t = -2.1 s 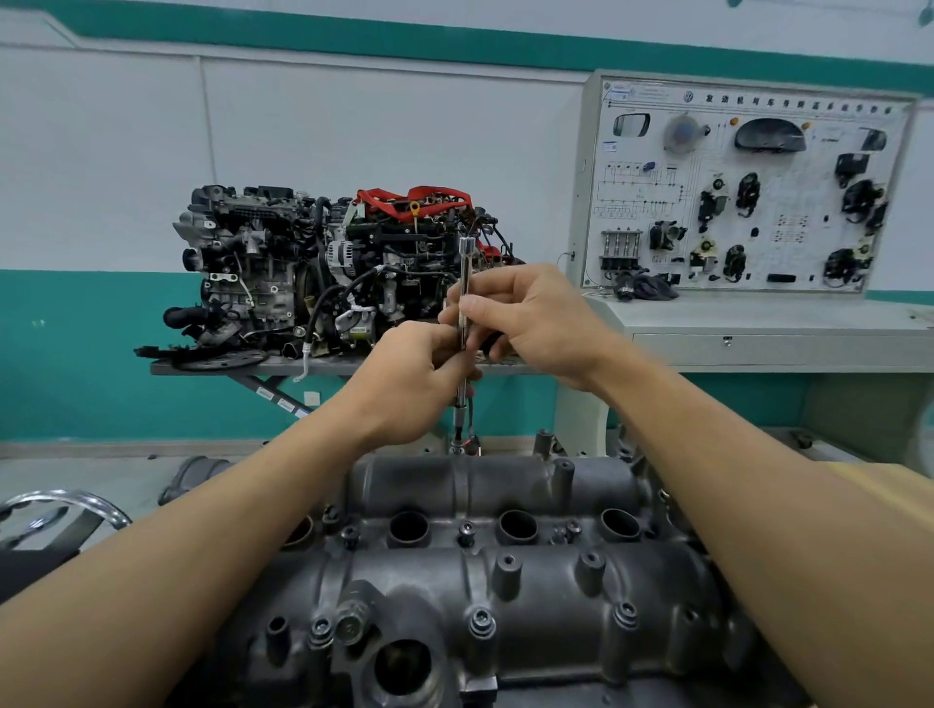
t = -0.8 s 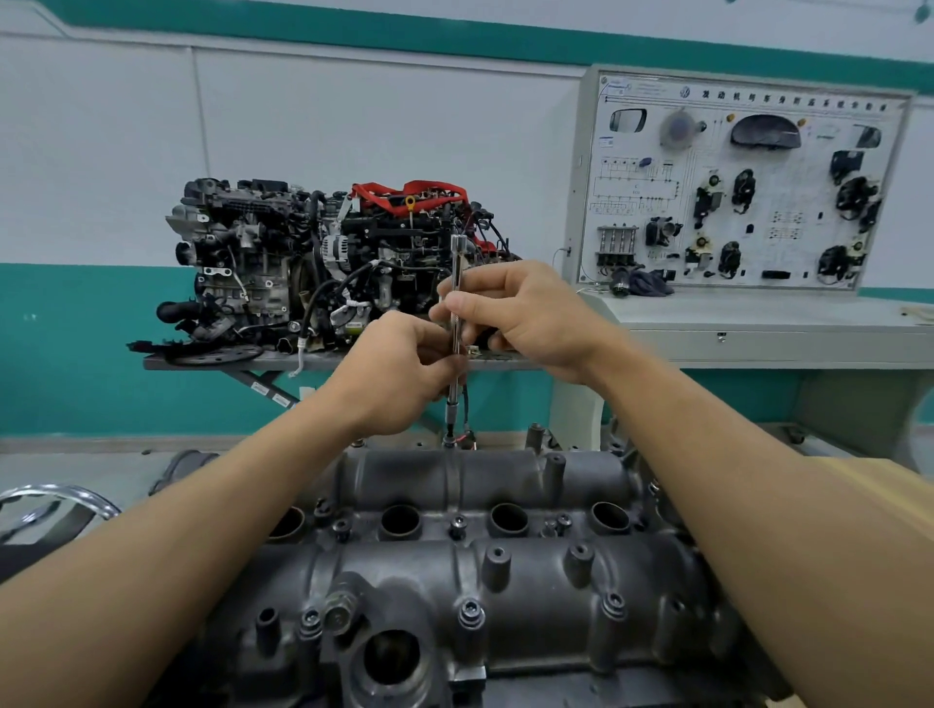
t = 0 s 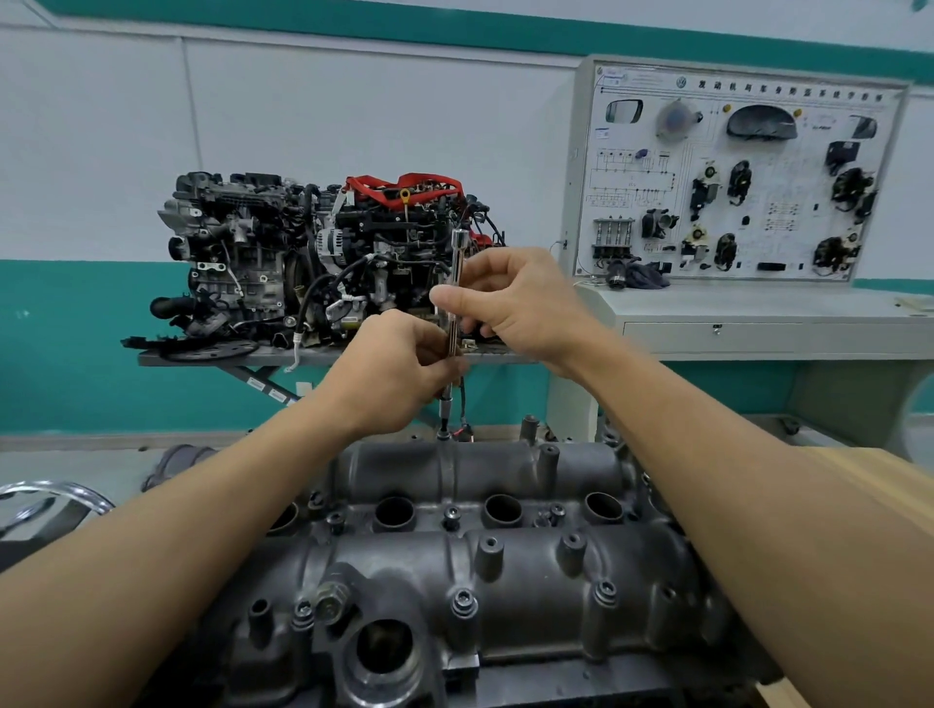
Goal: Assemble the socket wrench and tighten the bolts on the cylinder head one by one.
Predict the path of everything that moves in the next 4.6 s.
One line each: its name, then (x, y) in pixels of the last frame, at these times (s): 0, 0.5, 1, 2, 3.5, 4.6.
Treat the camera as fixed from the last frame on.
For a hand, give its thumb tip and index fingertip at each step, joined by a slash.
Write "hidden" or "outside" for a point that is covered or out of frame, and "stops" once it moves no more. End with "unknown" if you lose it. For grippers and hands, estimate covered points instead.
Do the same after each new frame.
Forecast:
chrome extension bar: (452, 314) (456, 315) (454, 316) (560, 298) (551, 305) (551, 308)
bit socket with dark tip: (445, 410) (446, 412) (446, 412) (546, 391) (538, 398) (537, 402)
left hand: (464, 358)/(459, 368) (469, 360)/(456, 370) (467, 355)/(466, 366) (561, 356)/(555, 373) (564, 334)/(551, 348) (543, 341)/(553, 354)
right hand: (435, 295)/(453, 294) (435, 296)/(468, 305) (448, 297)/(448, 313) (553, 265)/(550, 292) (535, 287)/(551, 293) (547, 282)/(539, 300)

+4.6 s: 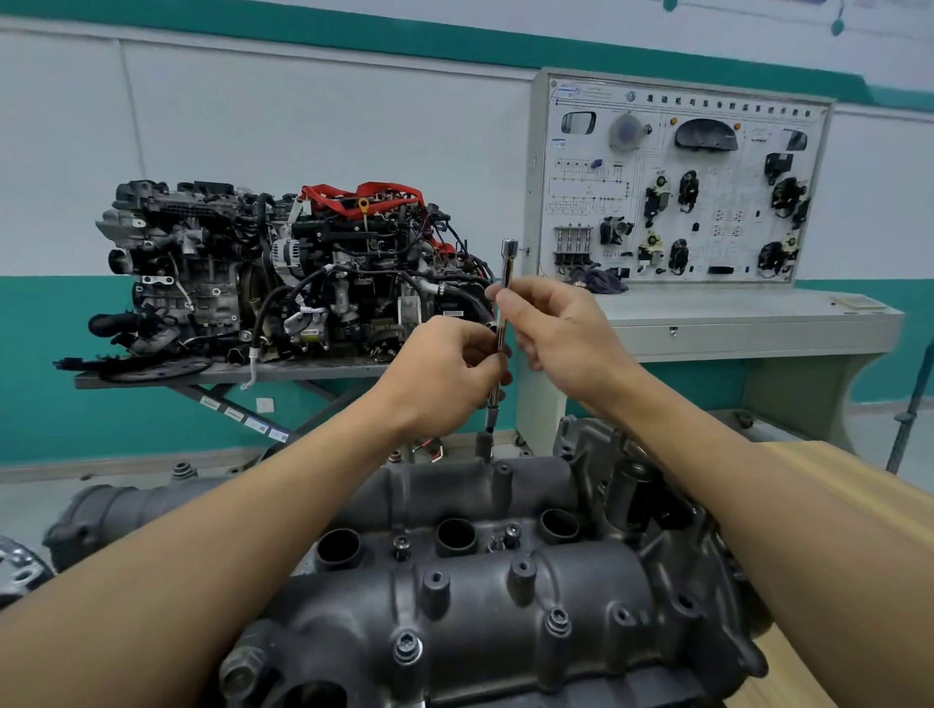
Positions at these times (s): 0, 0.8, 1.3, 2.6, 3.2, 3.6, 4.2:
right hand: (495, 295)/(488, 314) (493, 306)/(490, 329) (491, 307)/(490, 331) (483, 313)/(487, 326) (475, 313)/(498, 321) (480, 312)/(509, 326) (487, 308)/(481, 335)

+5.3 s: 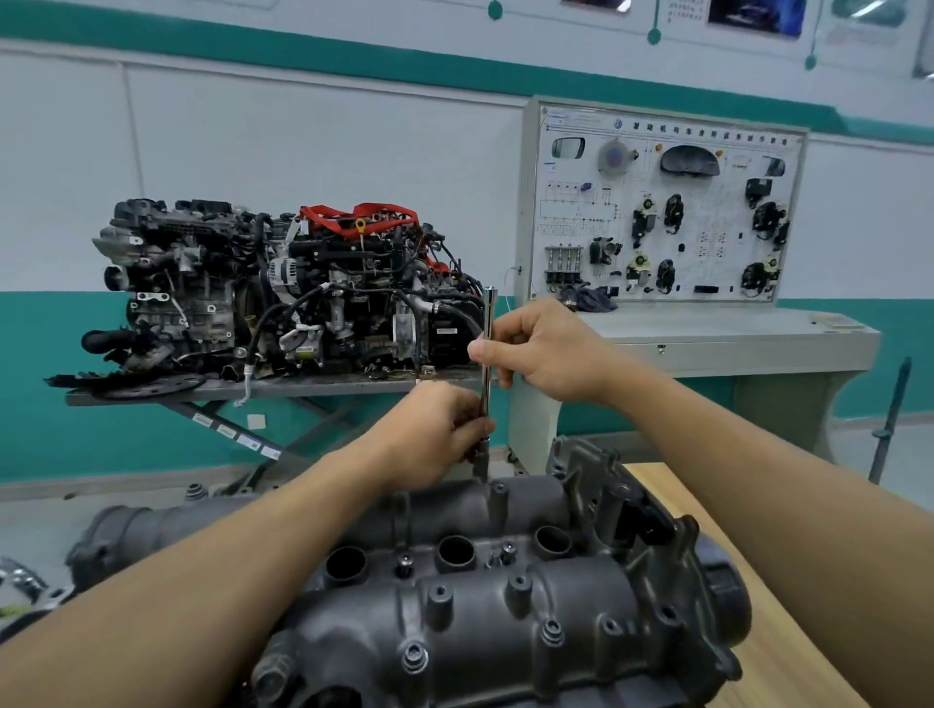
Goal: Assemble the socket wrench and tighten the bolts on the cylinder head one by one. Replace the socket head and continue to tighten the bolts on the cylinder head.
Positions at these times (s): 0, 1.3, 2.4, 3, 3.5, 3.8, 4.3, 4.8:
chrome extension bar: (486, 365) outside outside outside outside outside outside outside
bit socket with dark tip: (483, 447) outside hidden outside outside outside outside hidden
left hand: (490, 418)/(475, 440) outside outside outside outside outside outside outside
right hand: (471, 342)/(499, 374) outside outside outside outside outside outside outside

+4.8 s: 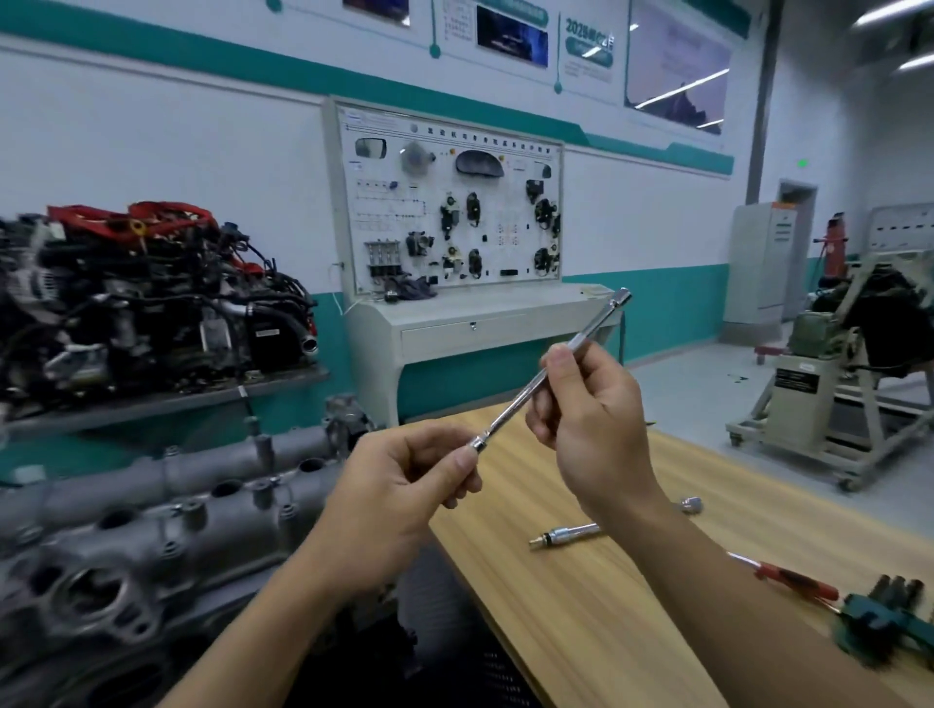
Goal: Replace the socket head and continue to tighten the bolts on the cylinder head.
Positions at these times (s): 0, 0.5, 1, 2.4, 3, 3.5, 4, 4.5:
chrome extension bar: (553, 366) (360, 303) (276, 358) (273, 370) (271, 376) stops
small chrome socket: (476, 445) (345, 407) hidden (272, 453) stops
left hand: (470, 453)/(489, 447) (356, 411)/(357, 417) (286, 426)/(279, 435) (287, 408)/(284, 402) (284, 402)/(277, 401) (278, 395)/(285, 399) (278, 400)/(278, 402) (279, 405)/(276, 405)
right hand: (555, 345)/(540, 379) (349, 291)/(345, 321) (268, 355)/(288, 377) (261, 372)/(269, 389) (258, 371)/(271, 378) (265, 367)/(262, 372) (261, 364)/(268, 384) (250, 373)/(258, 377)

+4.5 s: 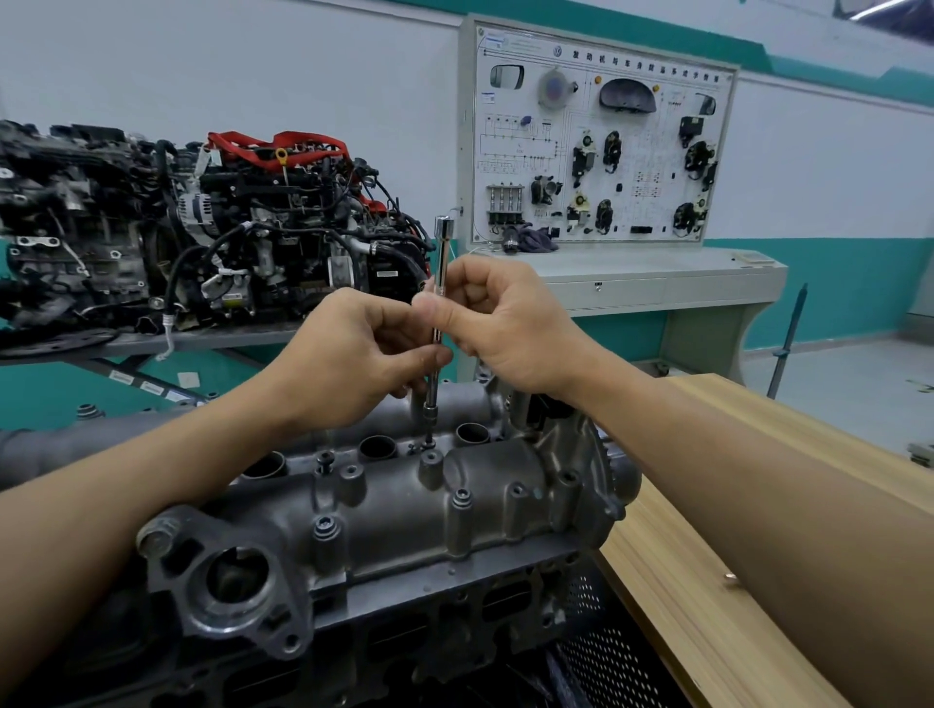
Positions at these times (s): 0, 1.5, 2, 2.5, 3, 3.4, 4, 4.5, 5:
left hand: (446, 352)/(442, 351) (436, 332)/(453, 342) (448, 344)/(453, 343) (450, 353)/(442, 353) (456, 361)/(438, 363) (442, 353)/(449, 360) (452, 370)/(439, 370) (450, 365)/(436, 368) (459, 361)/(441, 354)
right hand: (418, 303)/(429, 311) (430, 298)/(415, 302) (429, 304)/(422, 305) (419, 302)/(438, 313) (419, 298)/(460, 315) (439, 276)/(443, 307) (403, 280)/(450, 315) (430, 288)/(437, 316) (424, 308)/(425, 323)

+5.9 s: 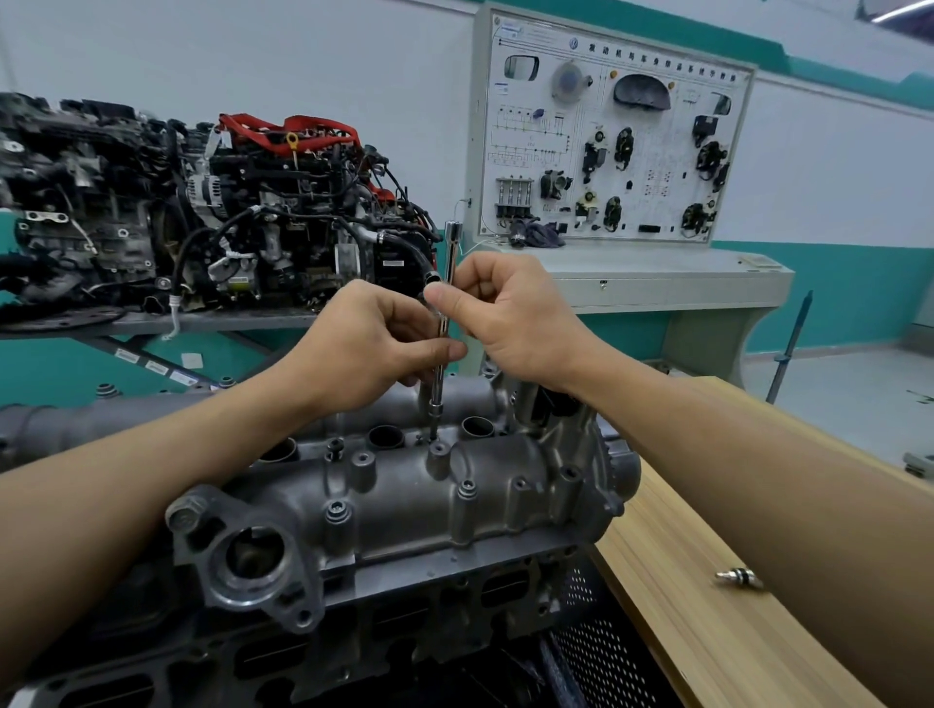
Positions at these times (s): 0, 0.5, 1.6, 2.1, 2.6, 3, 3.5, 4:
chrome extension bar: (445, 314) (439, 311) (445, 312) (435, 312) (439, 312) (415, 252) (326, 281) (340, 297)
small chrome socket: (435, 413) (434, 410) (435, 412) (433, 413) (434, 413) (425, 368) (331, 397) (336, 411)
left hand: (464, 349)/(449, 353) (447, 345)/(456, 350) (464, 353)/(451, 353) (447, 354)/(456, 355) (443, 360)/(457, 370) (435, 294)/(435, 312) (341, 317)/(346, 326) (356, 331)/(356, 335)
right hand: (427, 290)/(452, 309) (442, 282)/(431, 302) (424, 280)/(450, 322) (431, 285)/(435, 313) (425, 281)/(440, 318) (396, 222)/(412, 265) (318, 241)/(325, 282) (340, 255)/(330, 288)

